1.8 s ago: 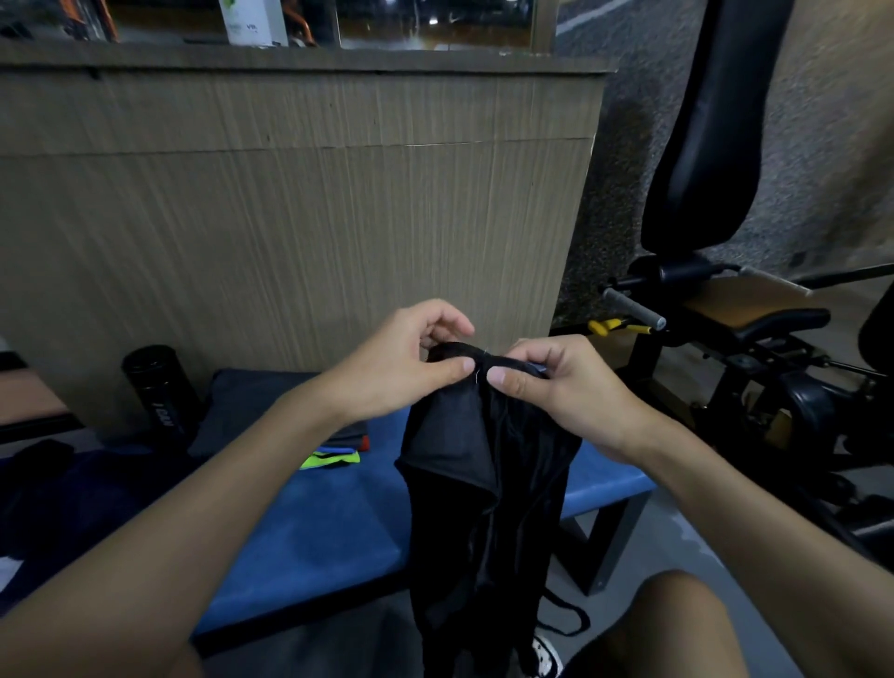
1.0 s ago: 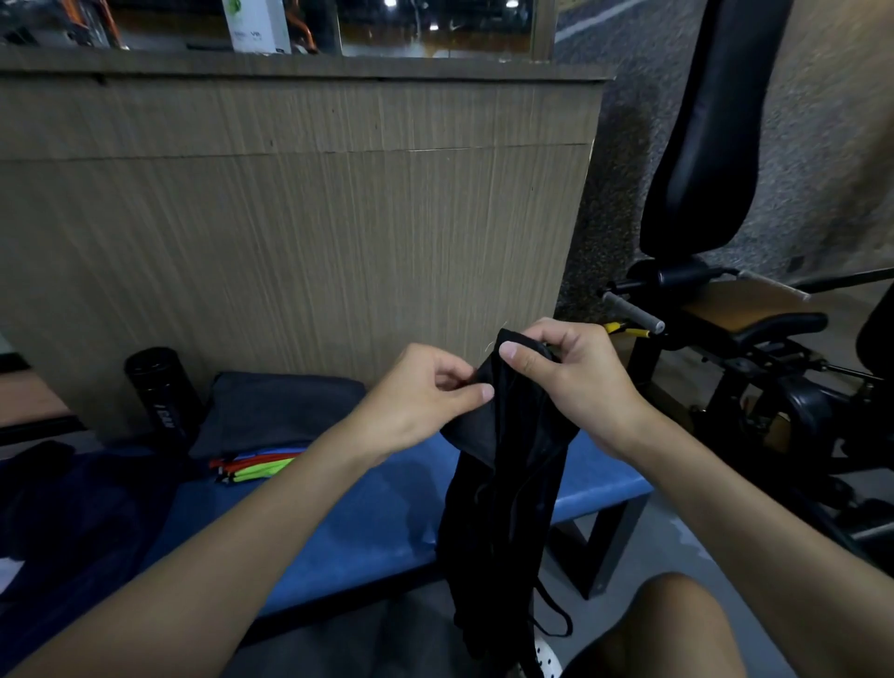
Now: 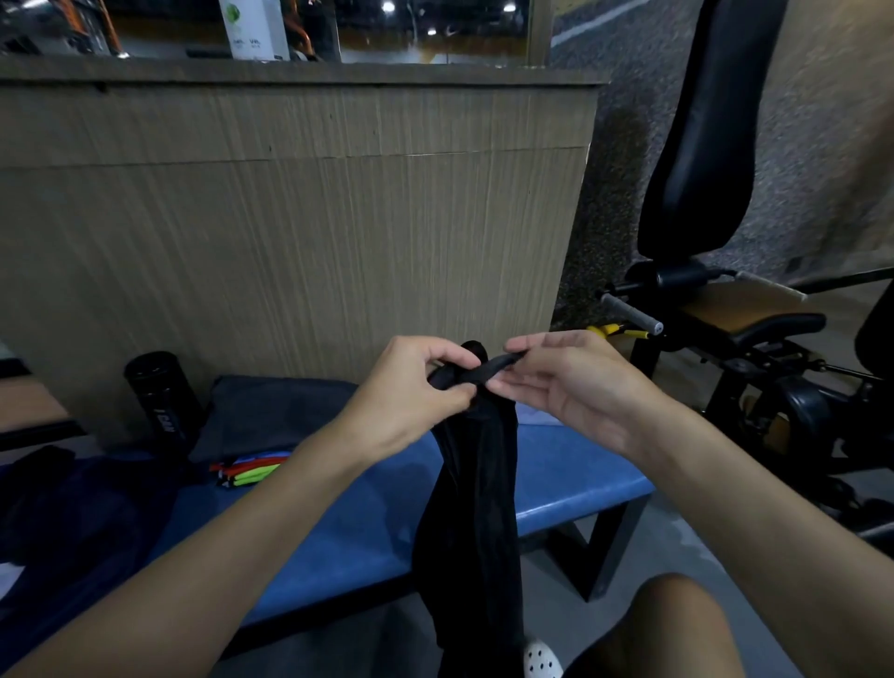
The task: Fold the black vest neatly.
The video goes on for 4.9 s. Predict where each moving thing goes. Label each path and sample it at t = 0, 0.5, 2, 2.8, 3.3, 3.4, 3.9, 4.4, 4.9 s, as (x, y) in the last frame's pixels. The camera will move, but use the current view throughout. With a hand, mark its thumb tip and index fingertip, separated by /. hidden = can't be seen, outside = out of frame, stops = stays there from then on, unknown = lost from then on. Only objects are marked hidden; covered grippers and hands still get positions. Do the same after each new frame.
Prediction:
black vest: (472, 517) (468, 519) (468, 503) (482, 500) (480, 499) (477, 500) (466, 492) (488, 484) (494, 469)
left hand: (476, 392)/(481, 369) (457, 396)/(484, 389) (442, 350)/(441, 337) (439, 347)/(435, 341) (449, 344)/(432, 311) (456, 345)/(439, 312) (445, 346)/(418, 303) (467, 359)/(465, 333) (452, 409)/(463, 418)
right hand: (507, 368)/(499, 351) (495, 416)/(495, 414) (524, 355)/(526, 360) (522, 350)/(525, 340) (538, 344)/(514, 336) (511, 360)/(493, 323) (486, 328)/(489, 337) (483, 301)/(502, 311) (517, 250)/(534, 257)

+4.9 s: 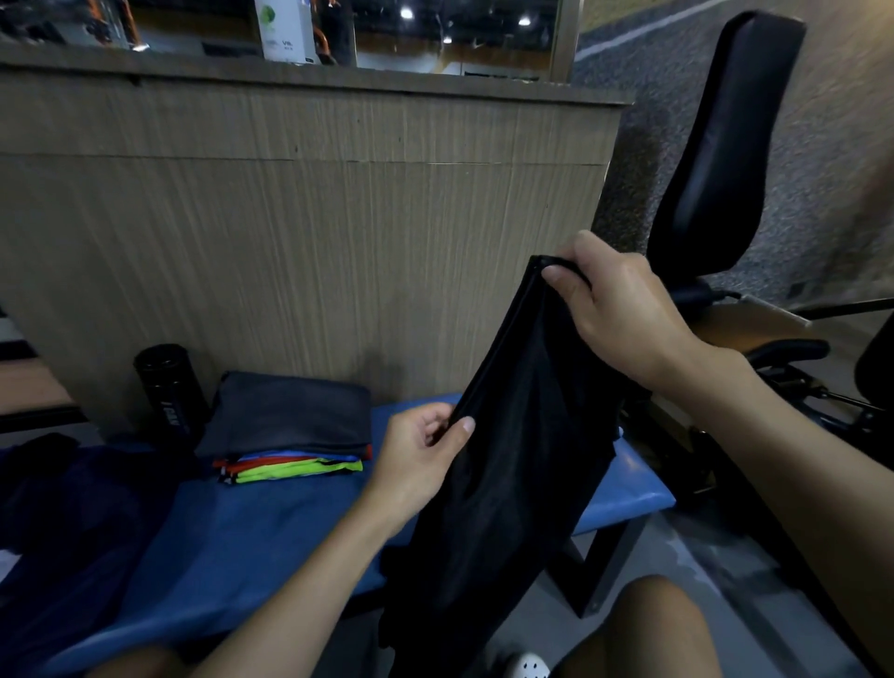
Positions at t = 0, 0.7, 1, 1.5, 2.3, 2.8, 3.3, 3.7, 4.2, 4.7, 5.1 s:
black vest: (510, 482) (429, 414) (473, 404) (515, 453) (455, 464) (437, 483) (473, 473) (446, 477) (451, 474) (449, 481) (439, 483)
left hand: (468, 419)/(478, 429) (429, 323)/(424, 317) (490, 329)/(483, 331) (517, 398)/(513, 400) (514, 466)/(513, 460) (501, 468)/(506, 458) (317, 494)/(315, 486) (300, 523)/(305, 497) (313, 514)/(309, 490) (313, 514)/(317, 496) (314, 484)/(319, 488)
right hand: (545, 266)/(561, 273) (605, 283)/(606, 300) (625, 314)/(628, 335) (600, 377)/(605, 388) (539, 451)/(557, 433) (531, 450)/(543, 437) (399, 471)/(393, 452) (363, 475)/(362, 463) (374, 480)/(363, 464) (359, 490)/(346, 479) (358, 486)/(353, 480)

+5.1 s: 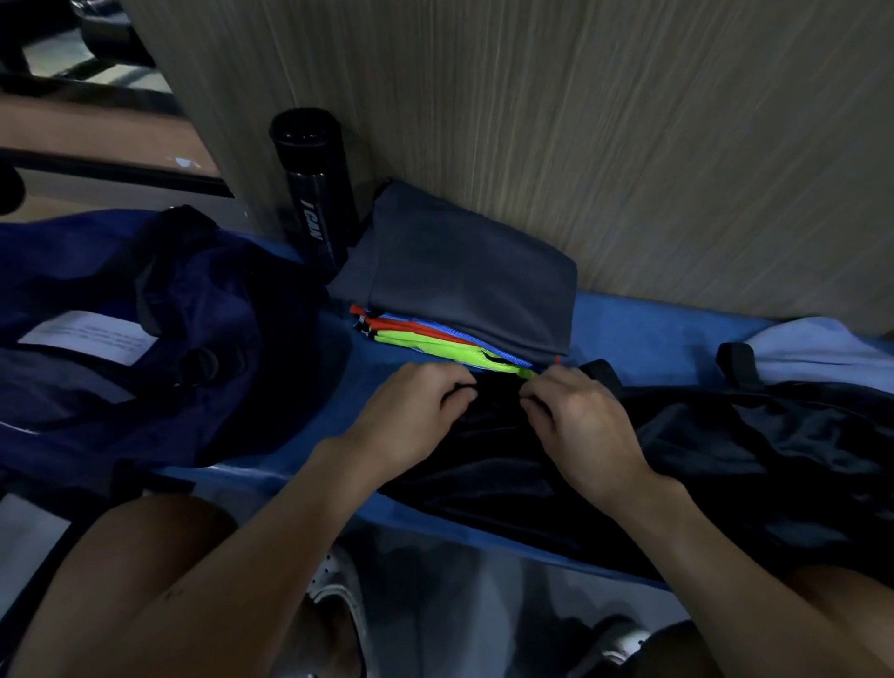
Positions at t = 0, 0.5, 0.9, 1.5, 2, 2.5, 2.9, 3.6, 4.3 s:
black vest: (670, 472) (668, 468) (669, 465) (678, 467) (682, 471) (693, 480) (686, 479) (674, 475) (675, 477)
left hand: (472, 388)/(477, 395) (475, 387)/(450, 417) (493, 385)/(453, 430) (476, 402)/(482, 383) (458, 403)/(454, 370) (478, 386)/(483, 385) (447, 369)/(487, 355) (442, 373)/(465, 378) (494, 403)/(509, 386)
right hand: (527, 408)/(523, 397) (520, 404)/(512, 391) (529, 394)/(515, 381) (526, 411)/(522, 415) (542, 451)/(536, 445) (569, 450)/(555, 440) (574, 411)/(556, 397) (549, 387)/(536, 379) (515, 413)/(517, 412)

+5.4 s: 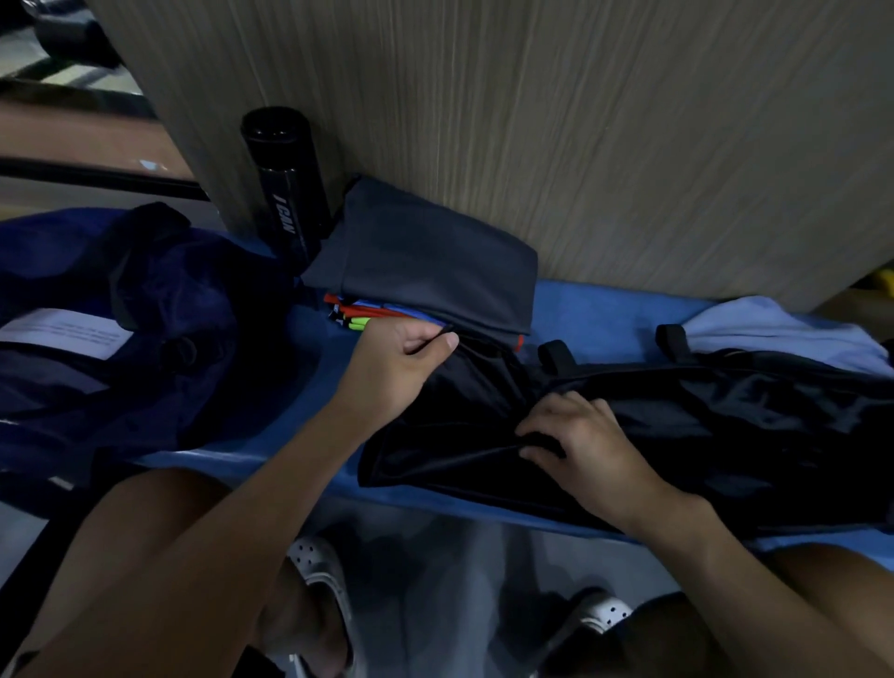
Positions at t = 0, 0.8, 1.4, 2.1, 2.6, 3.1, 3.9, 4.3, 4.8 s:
left hand: (450, 333)/(453, 348) (479, 364)/(479, 379) (448, 349)/(457, 342) (437, 357)/(467, 353) (447, 359)/(462, 359) (449, 376)/(463, 369) (460, 376)/(469, 374) (456, 366)/(471, 365) (441, 351)/(465, 338)
right hand: (517, 452)/(508, 429) (519, 395)/(513, 385) (533, 423)/(516, 402) (480, 445)/(476, 437) (506, 407)/(506, 403) (493, 418)/(494, 403) (528, 403)/(526, 415) (552, 454)/(513, 449) (528, 415)/(519, 409)

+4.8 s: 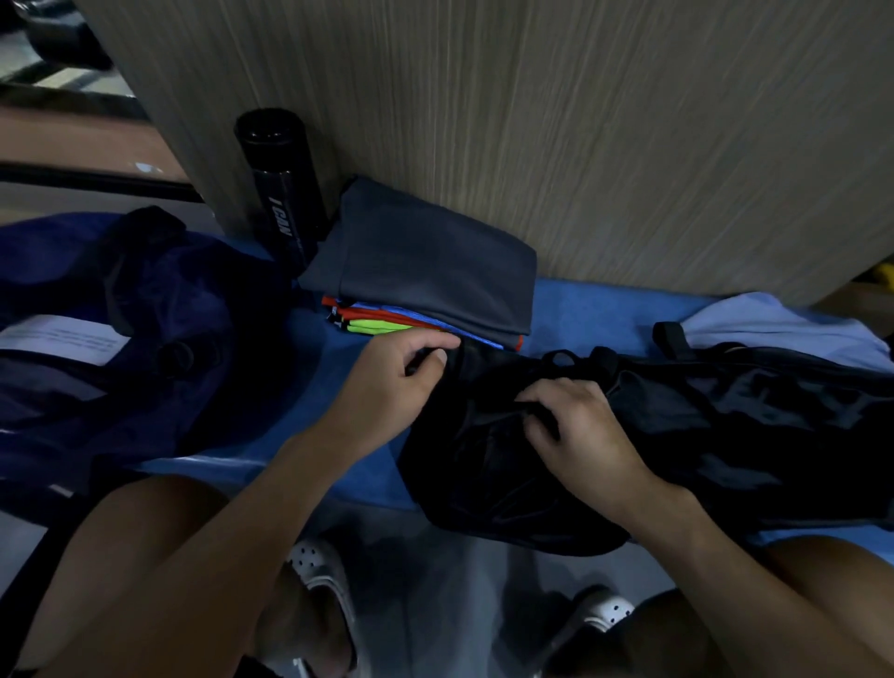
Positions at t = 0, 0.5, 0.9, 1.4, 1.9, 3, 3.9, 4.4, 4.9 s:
black vest: (645, 440) (651, 442) (653, 444) (658, 443) (673, 438) (670, 443) (685, 448) (710, 452) (706, 450)
left hand: (441, 353)/(464, 340) (479, 387)/(477, 379) (459, 363)/(454, 364) (461, 393)/(457, 390) (447, 397)/(504, 347) (538, 424)/(526, 373) (481, 396)/(520, 388) (560, 440)/(559, 404) (572, 464)/(563, 403)
right hand: (528, 416)/(519, 409) (535, 398)/(553, 395) (534, 405)/(548, 403) (549, 468)/(549, 454) (560, 435)/(568, 437) (549, 395)/(568, 396) (597, 495)/(609, 448) (573, 462)/(563, 409) (569, 435)/(580, 425)

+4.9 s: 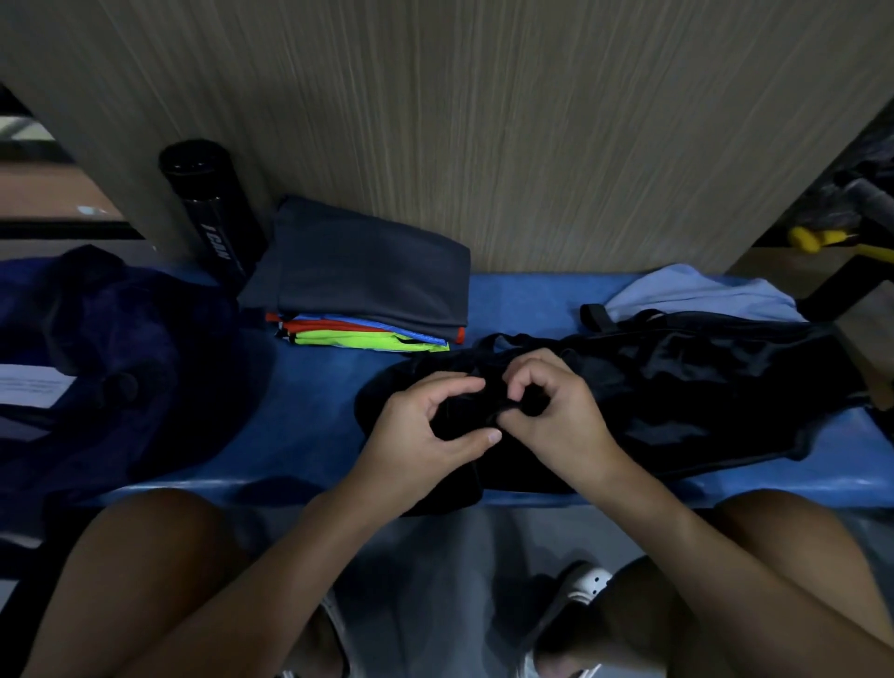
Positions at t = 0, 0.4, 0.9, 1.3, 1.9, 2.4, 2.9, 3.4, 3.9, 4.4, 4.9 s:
black vest: (615, 405) (601, 405) (594, 403) (589, 402) (576, 401) (575, 405) (572, 412) (585, 414) (583, 418) (579, 420) (575, 422)
left hand: (502, 435)/(490, 381) (456, 416)/(453, 384) (390, 385)/(381, 363) (359, 349)/(384, 337) (398, 345)/(364, 318) (345, 369)/(350, 356) (349, 413)/(319, 441) (381, 455)/(335, 418) (296, 449)/(294, 409) (316, 466)/(297, 399) (294, 447)/(298, 408)
right hand: (501, 411)/(508, 399) (476, 408)/(466, 385) (473, 410)/(464, 399) (469, 395)/(449, 382) (434, 341)/(424, 338) (414, 348)/(402, 332) (447, 414)/(442, 377) (476, 461)/(478, 418) (478, 458)/(479, 420) (462, 483)/(469, 426) (485, 500)/(488, 485)

